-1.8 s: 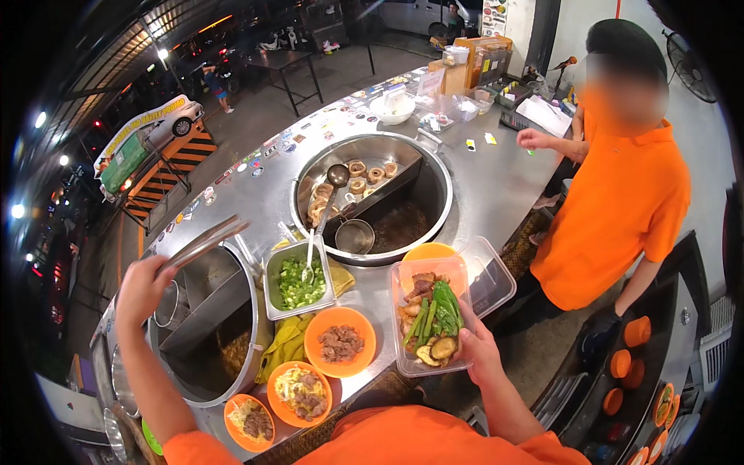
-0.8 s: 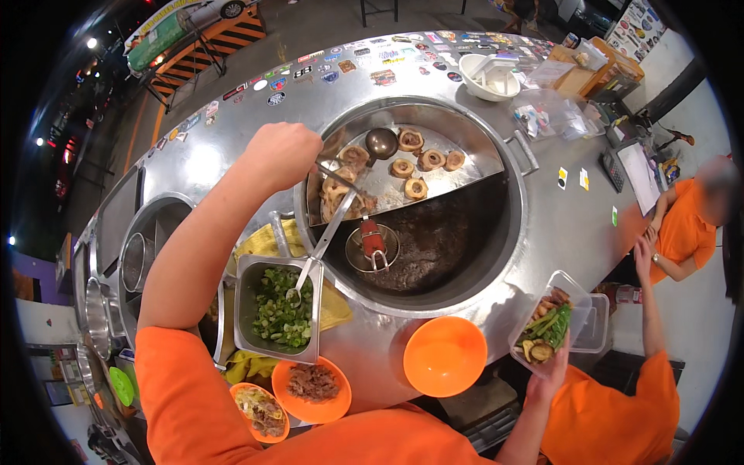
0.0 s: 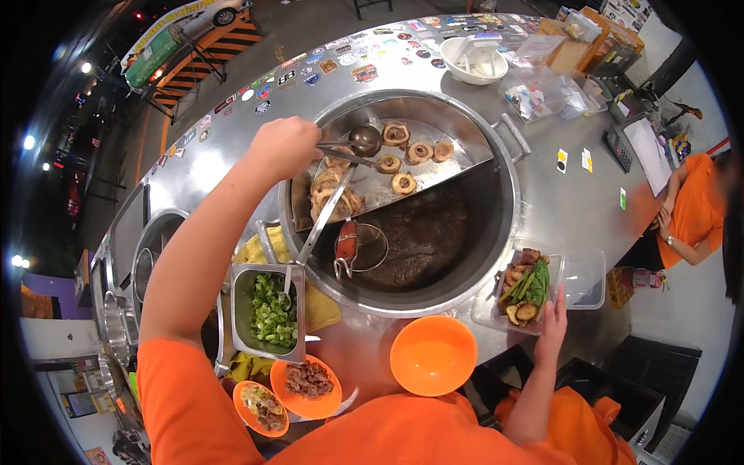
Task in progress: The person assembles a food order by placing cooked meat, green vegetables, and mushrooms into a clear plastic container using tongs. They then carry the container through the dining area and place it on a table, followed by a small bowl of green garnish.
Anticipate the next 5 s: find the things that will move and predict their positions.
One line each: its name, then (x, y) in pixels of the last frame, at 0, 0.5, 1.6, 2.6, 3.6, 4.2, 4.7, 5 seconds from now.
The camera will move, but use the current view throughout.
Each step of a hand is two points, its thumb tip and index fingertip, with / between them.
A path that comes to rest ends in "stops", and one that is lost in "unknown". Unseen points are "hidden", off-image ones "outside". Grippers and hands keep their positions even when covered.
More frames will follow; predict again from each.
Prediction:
metal tongs: (343, 151) (296, 150) (307, 160) (190, 205) (260, 203) (271, 199) (297, 210) (301, 205)
clear plastic container of meat and vegetables: (527, 289) (541, 267) stops
clear plastic lid: (580, 279) (593, 243) (580, 230) (572, 229) stops
long metal ladle: (331, 201) (331, 201) (331, 201) (324, 219) (412, 108) (421, 124) (421, 136) (421, 138)
large meaty marrow bone: (327, 187) (327, 187) (327, 187) (327, 187) (327, 187) (327, 187) (327, 187) (358, 196)
left hand: (316, 154)/(309, 148) (261, 163)/(250, 159) (288, 165)/(273, 160) (172, 236)/(162, 221) (232, 219)/(227, 210) (243, 212)/(237, 207) (274, 215)/(259, 218) (280, 210)/(272, 217)
right hand: (551, 301)/(559, 284) (574, 265)/(576, 250) (599, 250)/(607, 233) (325, 231)/(316, 227) (449, 64)/(452, 67) (471, 91)/(473, 97) (480, 113)/(482, 118) (481, 104)/(484, 109)

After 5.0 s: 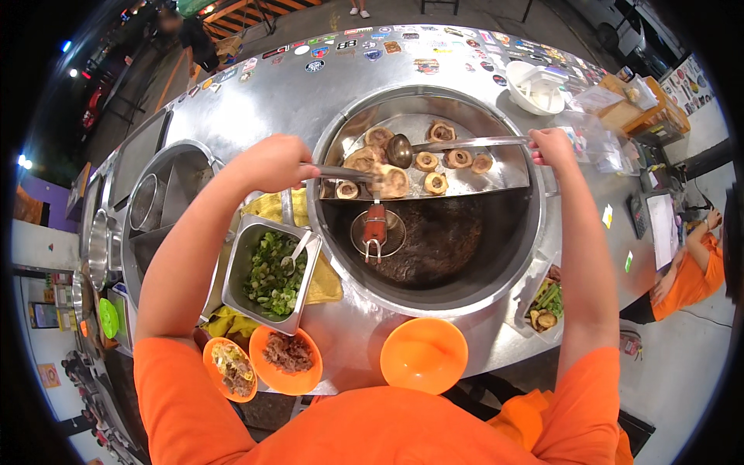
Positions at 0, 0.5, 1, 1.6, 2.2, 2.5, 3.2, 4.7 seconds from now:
metal tongs: (337, 173) (323, 157) (336, 180) (307, 153) (371, 220) (470, 311) (442, 365) (424, 355)
wire strainer with wooden handle: (378, 231) (378, 231) (375, 228) (394, 237) (451, 267) (483, 269) (478, 282) (461, 267)
small marrow bone: (346, 189) (346, 189) (346, 189) (367, 175) (473, 252) (524, 333) (505, 343) (469, 344)
left hand: (314, 172)/(302, 176) (305, 154)/(292, 152) (317, 181)/(308, 179) (268, 141)/(258, 153) (303, 211)/(286, 224) (434, 321)/(409, 310) (407, 401)/(394, 387) (404, 379)/(389, 377)
right hand: (531, 132)/(531, 138) (466, 210)/(458, 190) (374, 253)/(364, 237) (433, 218)/(438, 202) (541, 198)/(536, 180) (577, 221)/(575, 202) (589, 239)/(588, 216) (524, 214)/(517, 190)

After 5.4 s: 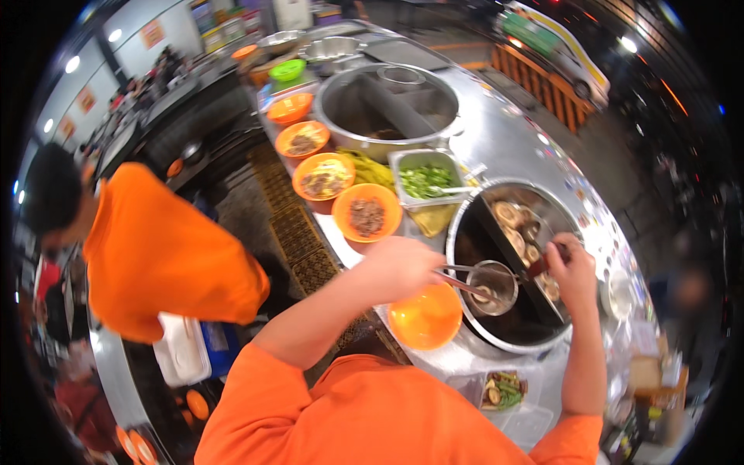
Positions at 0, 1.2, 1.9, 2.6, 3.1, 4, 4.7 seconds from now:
metal tongs: (457, 277) (462, 265) (500, 205) (514, 212) (517, 214) (499, 214) hidden
wire strainer with wooden handle: (491, 288) (488, 314) (534, 310) (537, 308) (536, 306) (540, 309) (559, 298)
large meaty marrow bone: (514, 241) (514, 241) (514, 241) (514, 241) (530, 244) (540, 247) (540, 247)
small marrow bone: (484, 295) hidden (532, 310) (538, 303) (534, 302) (537, 304) (556, 298)
left hand: (434, 283)/(433, 270) (411, 264)/(422, 246) (480, 201)/(469, 193) (508, 205)/(502, 195) (511, 203)/(506, 197) (494, 202)/(486, 192) (513, 289)/(510, 290)
right hand: (552, 248)/(556, 246) (502, 296)/(499, 292) (572, 299)/(566, 306) (568, 307)/(563, 308) (572, 307)/(565, 309) (576, 305)/(569, 308) (591, 278)/(586, 290)

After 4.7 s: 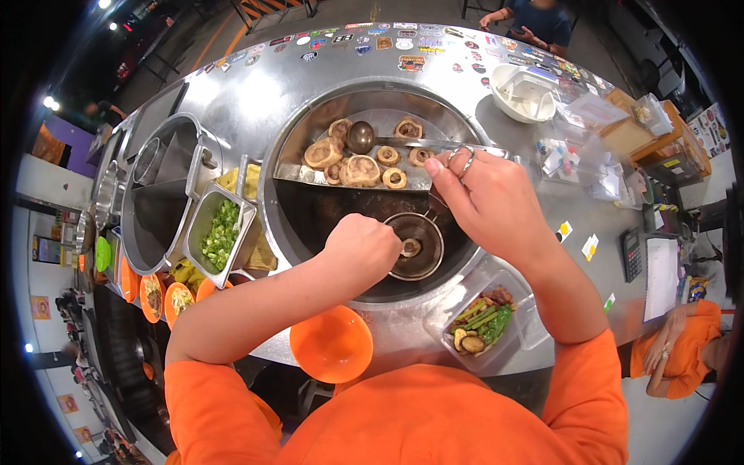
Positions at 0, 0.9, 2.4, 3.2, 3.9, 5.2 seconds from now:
metal tongs: hidden hidden (308, 176) (316, 167) (324, 178) (357, 236)
wire strainer with wooden handle: (413, 245) (417, 254) (420, 255) (422, 256) (427, 253) (428, 246)
large meaty marrow bone: (360, 171) (360, 171) (360, 171) (362, 168) (378, 162) (378, 162)
small marrow bone: (410, 248) (413, 261) (395, 179) stops
medium marrow bone: (335, 173) (335, 173) (335, 173) (335, 173) (343, 174) (405, 244)
left hand: (374, 252)/(371, 255) (376, 254)/(373, 256) (287, 173)/(279, 177) (293, 167)/(286, 178) (317, 184)/(297, 185) (321, 243)/(326, 224)
right hand: (435, 170)/(451, 183) (442, 183)/(456, 196) (460, 184)/(471, 200) (463, 184)/(468, 190) (465, 179)/(475, 196) (467, 142)/(471, 164)

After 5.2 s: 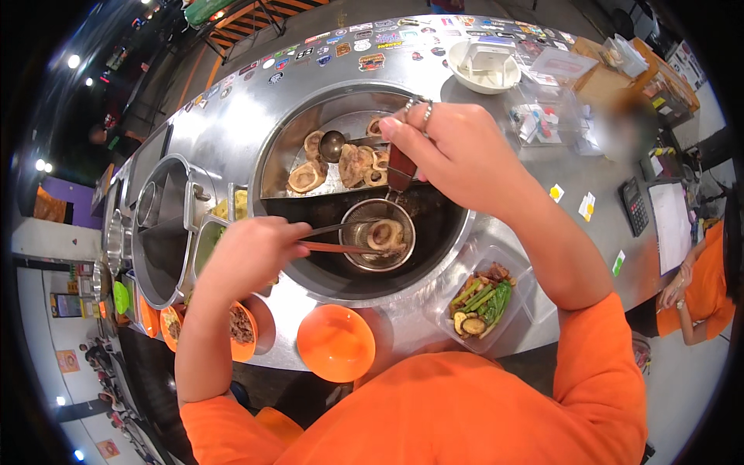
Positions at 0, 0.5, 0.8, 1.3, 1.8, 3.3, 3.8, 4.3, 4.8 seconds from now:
metal tongs: (331, 238) (352, 258) (330, 266) (274, 292) (252, 309) (215, 282) (216, 273) (222, 275) (194, 272)
wire strainer with wooden handle: (378, 234) (400, 250) (423, 266) (401, 246) (401, 246) (371, 264) (370, 258) (365, 249) (372, 251)
medium marrow bone: (385, 237) (396, 248) (423, 261) (406, 243) hidden hidden hidden hidden hidden
left hand: (299, 250)/(301, 232) (309, 282)/(312, 255) (258, 302)/(261, 265) (202, 328)/(207, 295) (208, 342)/(198, 314) (213, 344)/(200, 325) (207, 338)/(194, 320) (216, 340)/(200, 321) (196, 343)/(182, 326)
right hand: (387, 126)/(409, 145) (428, 151)/(447, 165) (401, 142)/(425, 153) (358, 214)/(366, 211) (381, 225)/(384, 223) (358, 233)/(362, 226) (352, 226)/(356, 219) (347, 220)/(352, 216) (347, 224)/(352, 222)

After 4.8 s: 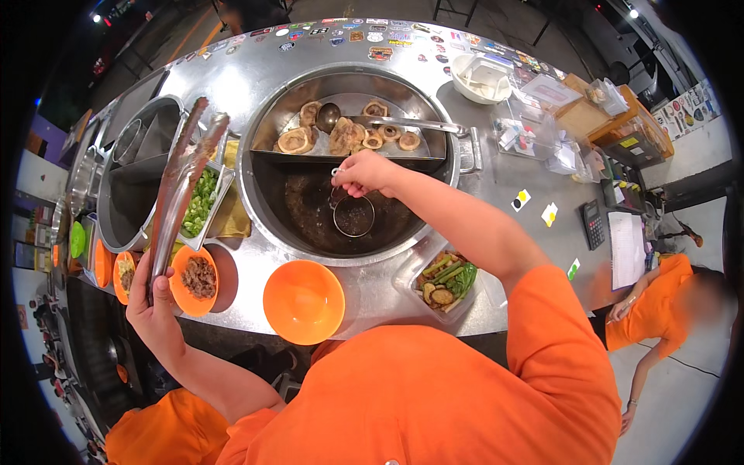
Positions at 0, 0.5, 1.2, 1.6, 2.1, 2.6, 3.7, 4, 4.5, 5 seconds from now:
metal tongs: (180, 192) (199, 184) (182, 188) (207, 196) (219, 195) (319, 207) (332, 229) (334, 223) (317, 198) (325, 212)
wire strainer with wooden handle: (353, 216) (353, 222) (349, 219) (355, 226) (359, 217) (361, 203) (355, 205) (356, 203) (368, 207) (369, 211)
left hand: (163, 271)/(151, 251) (172, 260)/(159, 238) (163, 264)/(150, 243) (177, 275)/(161, 251) (183, 272)/(169, 249) (291, 224)/(286, 212) (316, 217)/(310, 216) (313, 217)/(305, 218) (281, 200)/(281, 188) (304, 219)/(294, 213)
right hand: (335, 186)/(340, 185) (327, 212)/(325, 208) (330, 173)/(341, 175) (334, 185)/(343, 185) (339, 182)/(346, 182) (360, 130)/(374, 133) (345, 127)/(362, 133) (353, 124)/(372, 131) (358, 127)/(372, 133) (358, 144)/(371, 149)

